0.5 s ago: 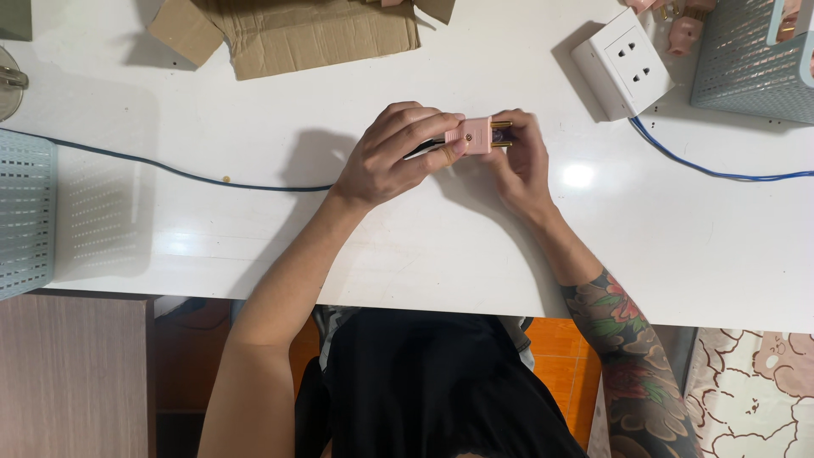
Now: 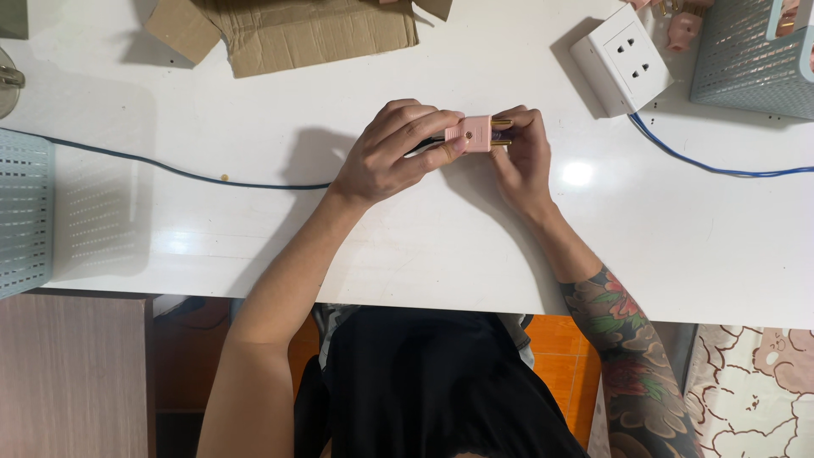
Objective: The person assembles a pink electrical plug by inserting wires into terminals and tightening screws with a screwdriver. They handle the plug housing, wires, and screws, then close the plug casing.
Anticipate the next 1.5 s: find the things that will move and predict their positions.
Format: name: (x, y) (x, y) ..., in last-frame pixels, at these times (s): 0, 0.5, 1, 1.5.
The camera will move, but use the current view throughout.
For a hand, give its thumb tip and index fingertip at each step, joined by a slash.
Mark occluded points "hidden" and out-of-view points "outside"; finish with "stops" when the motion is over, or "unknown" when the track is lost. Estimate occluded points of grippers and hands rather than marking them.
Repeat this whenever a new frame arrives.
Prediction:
pink electrical plug: (473, 134) (471, 124) (472, 125) (454, 86)
left hand: (446, 133)/(461, 140) (450, 128)/(456, 135) (442, 124)/(454, 136) (444, 105)/(441, 93)
right hand: (486, 140)/(500, 130) (489, 134)/(492, 126) (483, 143)/(476, 148) (523, 117)/(509, 89)

